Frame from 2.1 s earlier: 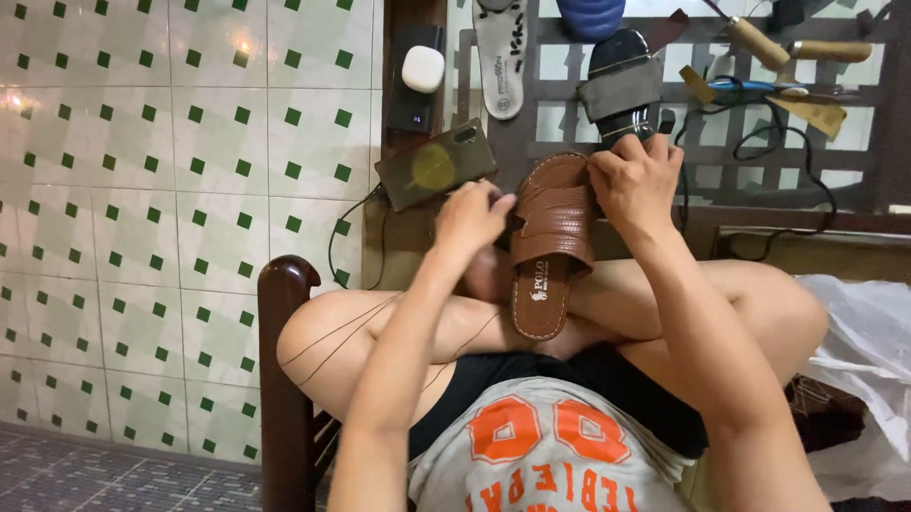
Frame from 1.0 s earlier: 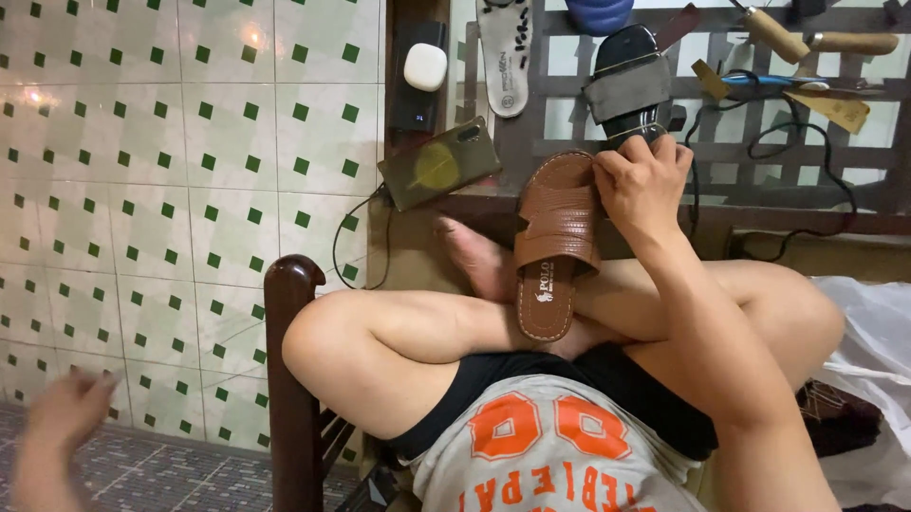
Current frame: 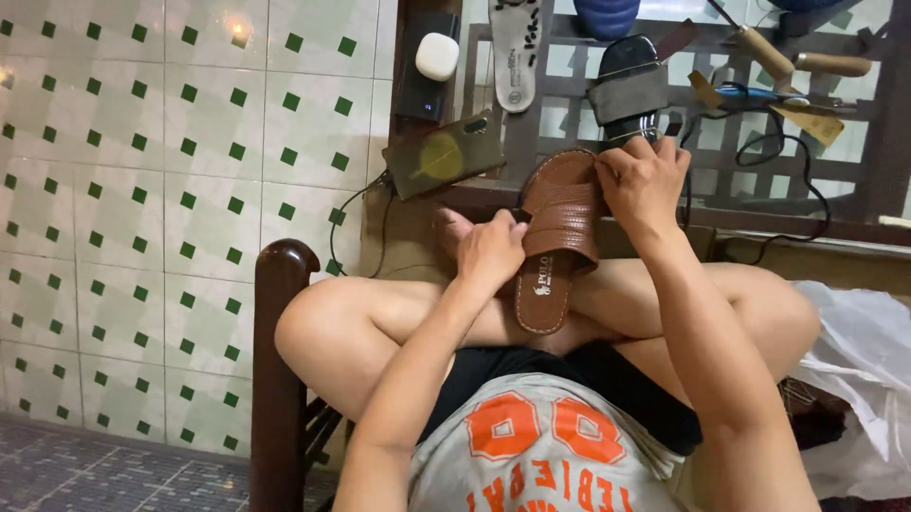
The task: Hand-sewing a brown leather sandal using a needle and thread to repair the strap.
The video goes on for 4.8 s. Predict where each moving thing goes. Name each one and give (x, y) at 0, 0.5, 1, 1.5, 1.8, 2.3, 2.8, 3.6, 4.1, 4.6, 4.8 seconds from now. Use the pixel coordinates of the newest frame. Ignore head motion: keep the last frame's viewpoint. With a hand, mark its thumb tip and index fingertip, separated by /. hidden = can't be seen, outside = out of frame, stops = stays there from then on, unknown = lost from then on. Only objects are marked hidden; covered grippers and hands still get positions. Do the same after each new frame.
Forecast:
dark sewing thread with needle: (518, 220) (521, 228) (493, 209) (474, 191) (472, 195) (515, 203) (537, 184) (562, 188) (608, 280) (598, 319) (348, 334)
left hand: (524, 224)/(512, 233) (522, 228)/(522, 232) (480, 205)/(486, 211) (458, 186)/(461, 192) (454, 193)/(455, 196) (507, 163)/(508, 169) (489, 144)/(493, 153) (464, 180)/(458, 187) (382, 235)/(392, 252) (393, 317)/(393, 321) (445, 276)/(440, 287)
right hand: (597, 165)/(604, 164) (598, 166)/(602, 165) (583, 202)/(574, 193) (556, 229)/(554, 219) (561, 236)/(560, 220) (580, 197)/(582, 195) (579, 179)/(580, 175) (641, 201)/(650, 198) (611, 310)/(607, 307) (584, 384)/(586, 381) (581, 409)/(580, 393)

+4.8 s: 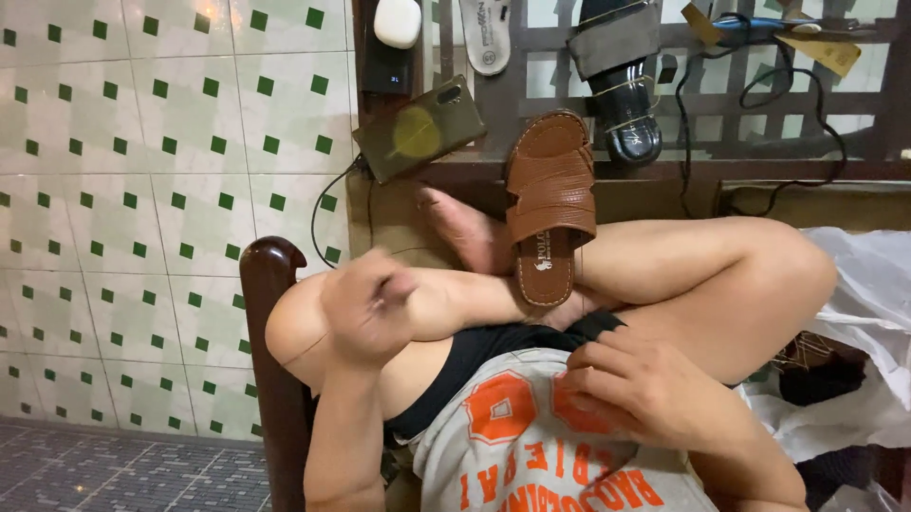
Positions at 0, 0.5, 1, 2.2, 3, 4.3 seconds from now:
dark sewing thread with needle: (313, 346) (351, 333) (648, 285) (673, 291) (697, 277) (714, 276)
left hand: (407, 275)/(407, 286) (568, 282)/(546, 271) (117, 301)/(164, 303) (562, 363)/(515, 368) (269, 319)/(282, 313) (427, 297)/(414, 290)
right hand: (570, 397)/(569, 380) (603, 312)/(593, 324) (857, 266)/(883, 242) (613, 343)/(648, 261) (889, 236)/outside (813, 254)/(770, 289)

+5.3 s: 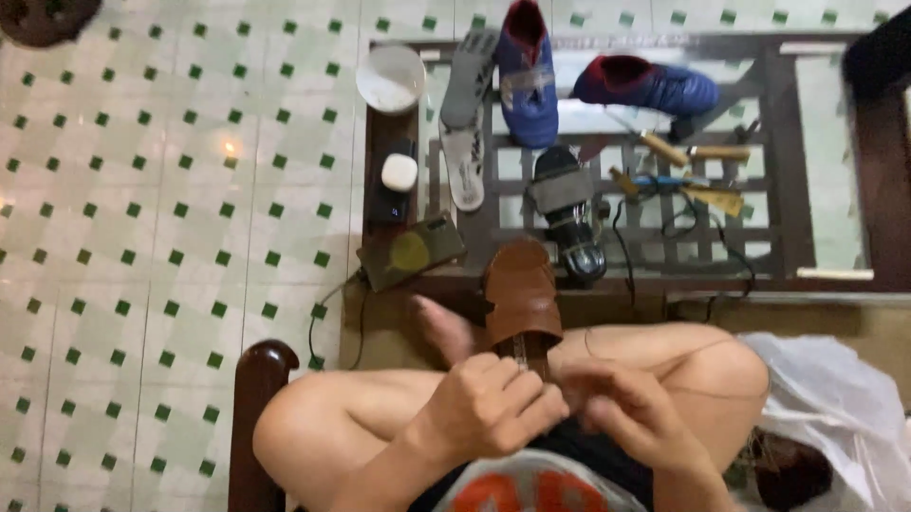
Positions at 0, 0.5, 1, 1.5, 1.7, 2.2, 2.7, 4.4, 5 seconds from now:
dark sewing thread with needle: (669, 361) (651, 353) (613, 355) (608, 359) (607, 360) (606, 361) (605, 363) (607, 365) (613, 366)
left hand: (568, 403)/(537, 403) (520, 325)/(517, 332) (545, 379)/(545, 358) (553, 350)/(546, 345) (554, 344)/(546, 343) (543, 333)/(539, 343) (545, 330)/(524, 291) outside (420, 502)/outside
right hand: (588, 410)/(579, 364) (567, 287)/(567, 281) (551, 253)/(551, 253) (531, 261)/(536, 261) (528, 263)/(533, 266) (525, 268)/(530, 267) (528, 271)/(528, 269) outside (513, 409)/(493, 383)

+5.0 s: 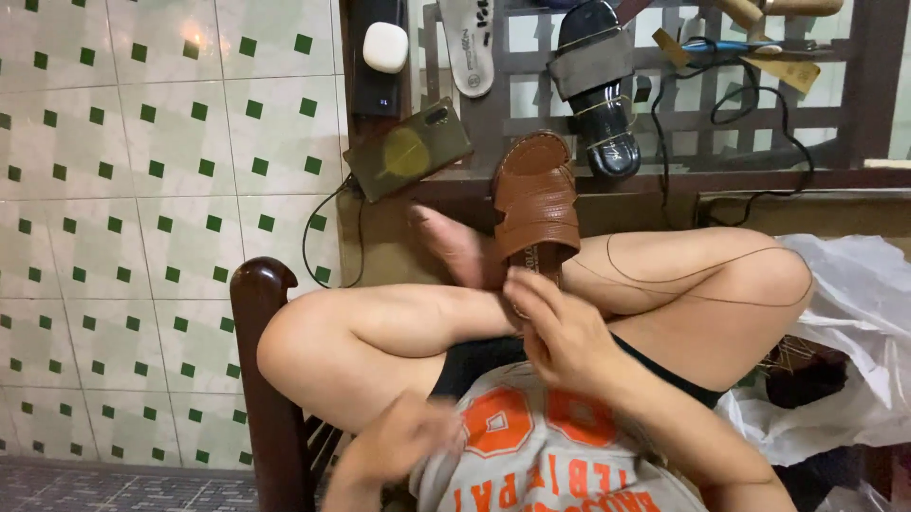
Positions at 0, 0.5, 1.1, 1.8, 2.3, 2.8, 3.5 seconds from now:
dark sewing thread with needle: (641, 279) (637, 270) (639, 280) (639, 282) (630, 271) (625, 273) (459, 307)
left hand: (432, 414)/(424, 439) (346, 373)/(359, 357) (469, 440)/(465, 458) (521, 315)/(533, 336) (391, 360)/(385, 314) (524, 279)/(500, 285) (455, 432)/(422, 448)
right hand: (527, 329)/(504, 303) (457, 485)/(477, 481) (531, 328)/(503, 295) outside outside/(479, 510) outside/(469, 505) (516, 314)/(517, 302)

